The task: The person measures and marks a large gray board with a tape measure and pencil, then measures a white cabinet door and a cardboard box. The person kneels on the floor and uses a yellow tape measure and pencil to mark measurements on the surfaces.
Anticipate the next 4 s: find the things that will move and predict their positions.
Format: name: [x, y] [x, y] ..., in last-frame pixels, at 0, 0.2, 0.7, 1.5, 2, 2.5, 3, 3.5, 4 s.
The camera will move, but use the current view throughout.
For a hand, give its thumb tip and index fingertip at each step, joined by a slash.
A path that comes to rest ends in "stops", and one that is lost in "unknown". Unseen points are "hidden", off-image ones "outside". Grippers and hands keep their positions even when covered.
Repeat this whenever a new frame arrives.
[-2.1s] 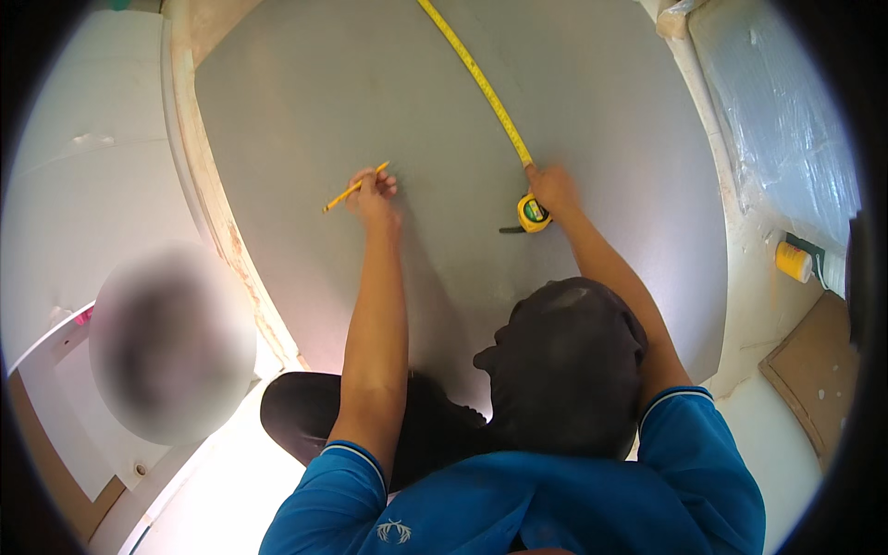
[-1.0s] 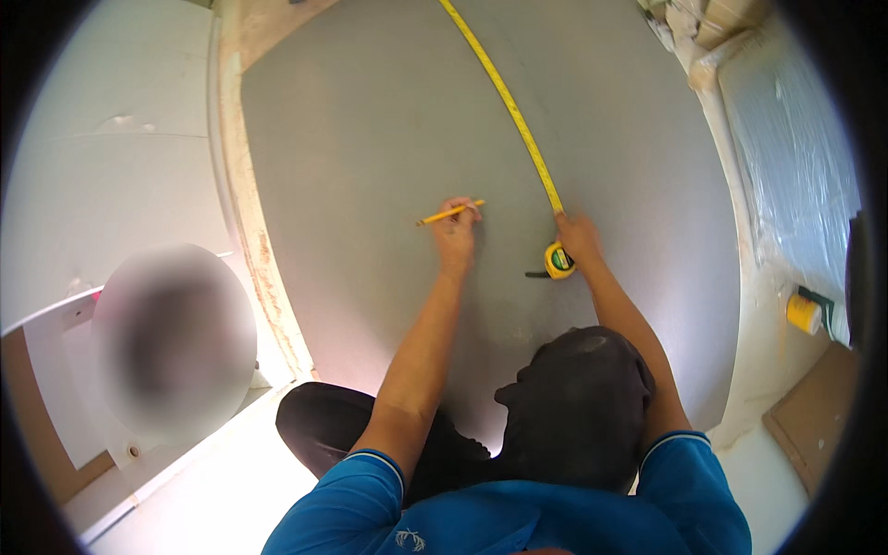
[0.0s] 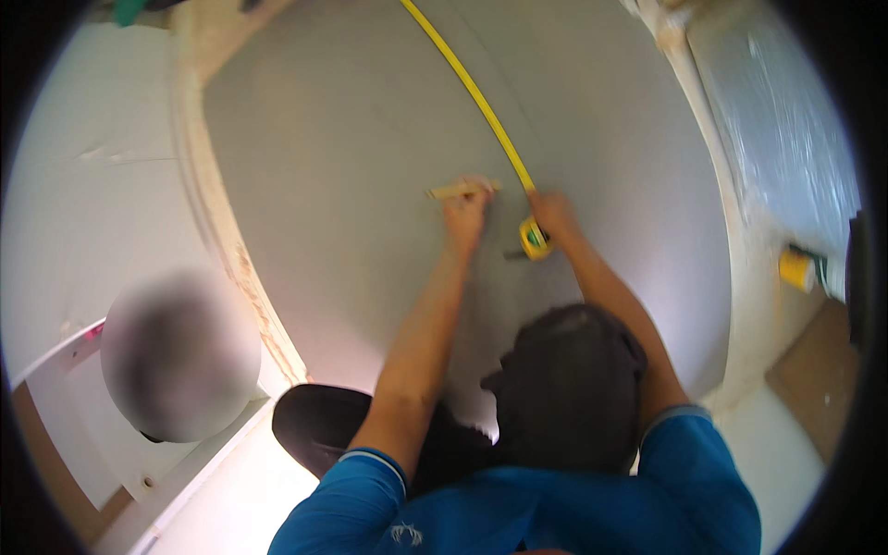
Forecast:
yellow pencil: [462, 189] [463, 190] [431, 117] [372, 37] [355, 26] [359, 17] [354, 34] [374, 80] [384, 47]
left hand: [486, 188]/[487, 189] [493, 187]/[491, 186] [454, 110]/[455, 117] [365, 49]/[357, 50] [354, 42]/[347, 30] [350, 38]/[350, 17] [344, 53]/[344, 53] [367, 102]/[371, 76] [371, 62]/[377, 39]
right hand: [523, 196]/[536, 205] [524, 192]/[535, 205] [521, 195]/[532, 213] [511, 195]/[517, 219] [517, 194]/[522, 221] [520, 192]/[527, 219] [518, 192]/[524, 219] [517, 194]/[526, 221] [522, 204]/[531, 232]

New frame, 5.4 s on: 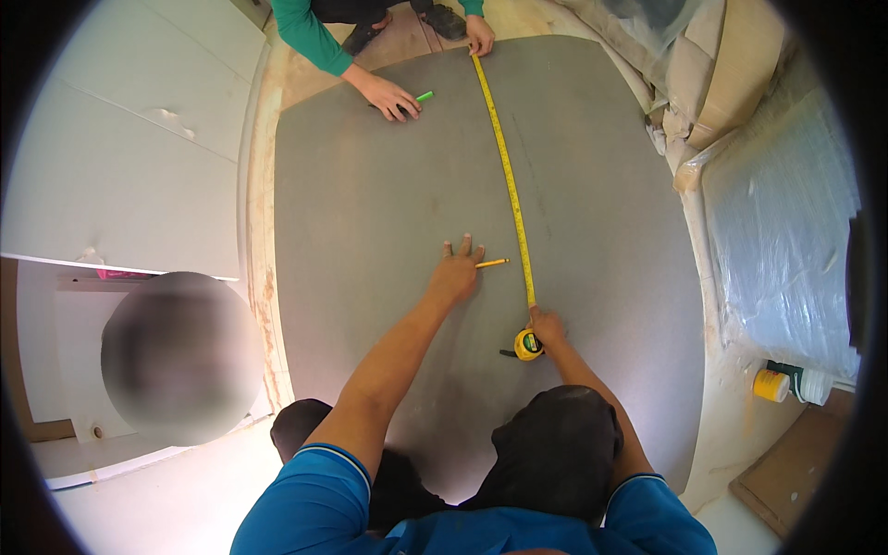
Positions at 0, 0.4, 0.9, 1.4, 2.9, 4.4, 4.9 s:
yellow tape measure: [529, 344] [526, 343] [538, 343] [538, 343] [507, 352] [600, 332] [601, 353]
yellow pencil: [484, 265] [490, 260] [503, 272] [413, 200] [310, 162] [363, 301] [361, 301]
left hand: [471, 269]/[480, 247] [477, 266]/[483, 247] [495, 274]/[501, 258] [409, 180]/[413, 173] [313, 182]/[307, 172] [348, 312]/[356, 295] [347, 313]/[355, 298]
right hand: [531, 306]/[531, 327] [529, 303]/[529, 326] [540, 296]/[540, 314] [543, 300]/[545, 325] [526, 294]/[527, 321] [624, 283]/[622, 292] [623, 305]/[624, 315]

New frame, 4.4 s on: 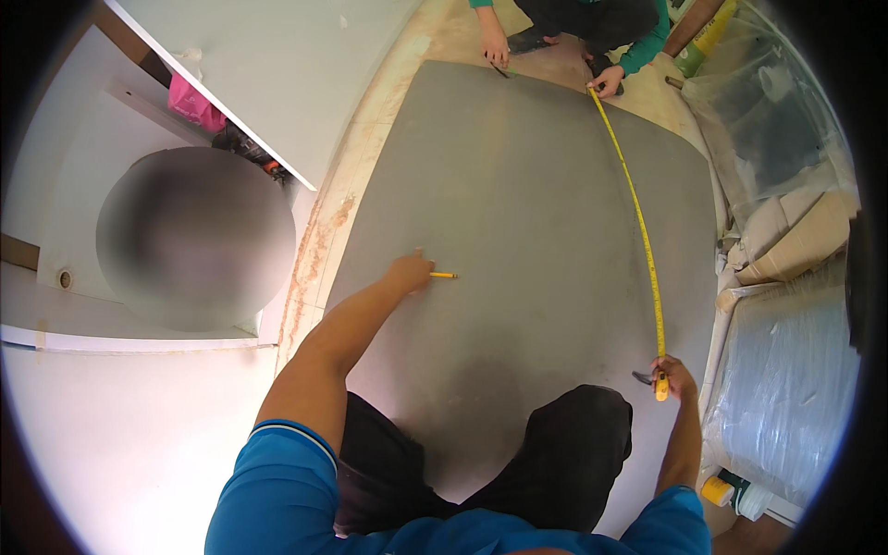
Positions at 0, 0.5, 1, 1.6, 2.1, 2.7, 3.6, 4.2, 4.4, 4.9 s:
yellow tape measure: [662, 386] [657, 401] [677, 282] [642, 216] [658, 211] [658, 211] [658, 211] hidden hidden hidden
right hand: [660, 359]/[655, 366] [653, 376]/[650, 384] [670, 257]/[670, 257] [632, 218]/[647, 207] [617, 309]/[633, 292] [559, 273]/[554, 247] [565, 361]/[585, 317] unknown

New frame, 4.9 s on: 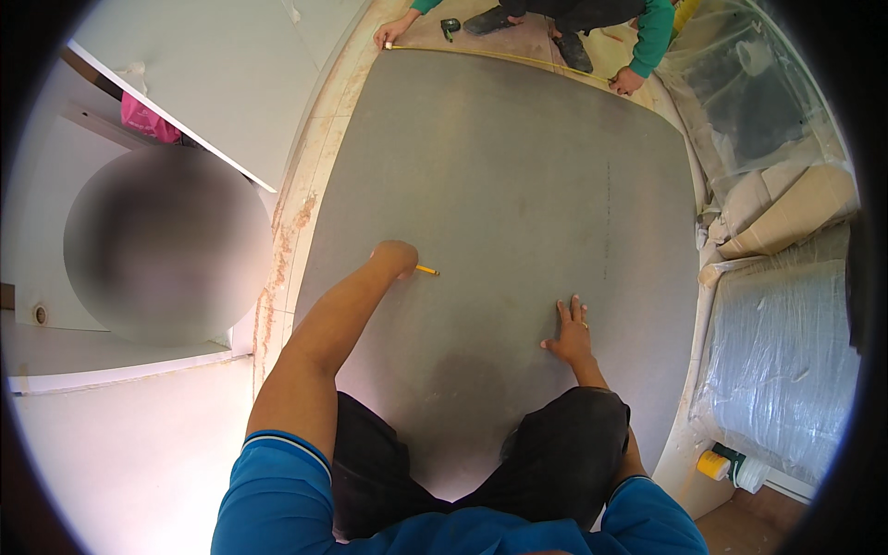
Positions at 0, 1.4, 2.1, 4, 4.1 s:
yellow pencil: [422, 269] [428, 226] [473, 103] [589, 74] [589, 74]
left hand: [393, 273]/[397, 271] [413, 245]/[411, 248] [474, 112]/[478, 115] [465, 271]/[478, 234] [465, 271]/[478, 234]

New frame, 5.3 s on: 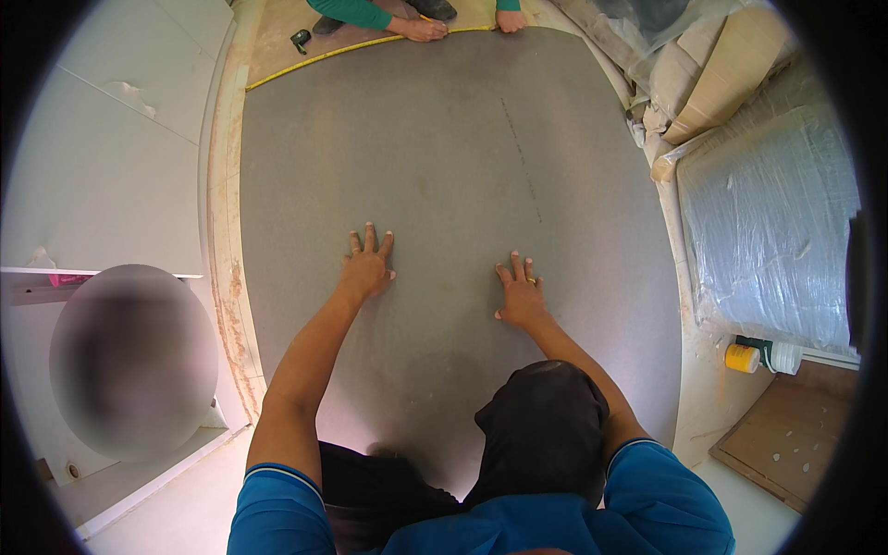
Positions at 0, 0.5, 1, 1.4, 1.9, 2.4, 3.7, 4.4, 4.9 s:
yellow tape measure: hidden hidden hidden hidden hidden [482, 14] [482, 14] [510, 147] [475, 287]

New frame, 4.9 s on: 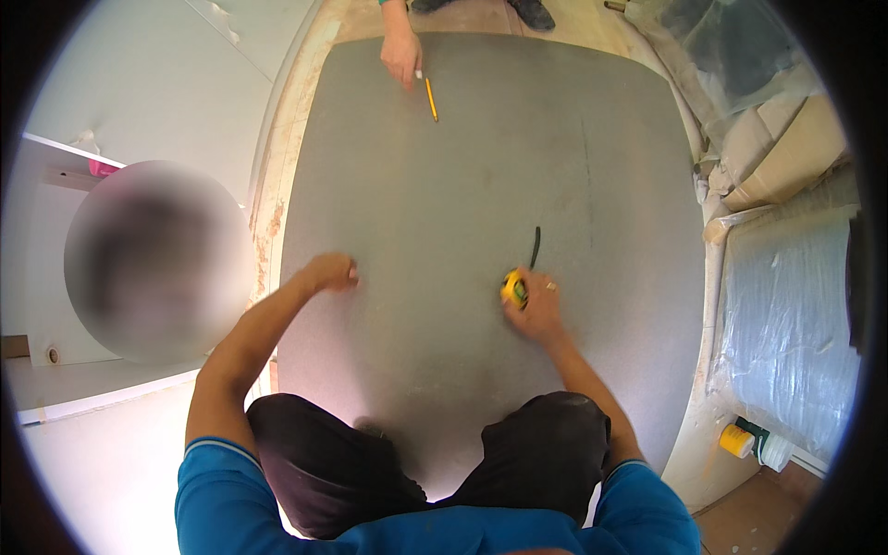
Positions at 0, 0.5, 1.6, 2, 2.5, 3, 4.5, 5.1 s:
yellow tape measure: [515, 290] [521, 303] [533, 295] [538, 293] [520, 306] [511, 204] [375, 255] [412, 263]
yellow pencil: [430, 97] [430, 97] [436, 106] [433, 129] [464, 292] [158, 383] [234, 320] [176, 357]
left hand: [360, 282]/[354, 265] [465, 141]/[440, 119] [437, 136]/[444, 114] [425, 148]/[424, 143] [426, 297]/[441, 285] [376, 268]/[386, 246] [357, 252]/[351, 252] [348, 244]/[354, 251]
right hand: [513, 296]/[525, 268] [492, 323]/[500, 294] [490, 328]/[497, 296] [491, 327]/[497, 296] [491, 323]/[501, 293] [485, 258]/[496, 189] [387, 273]/[370, 232] [355, 234]/[369, 256]

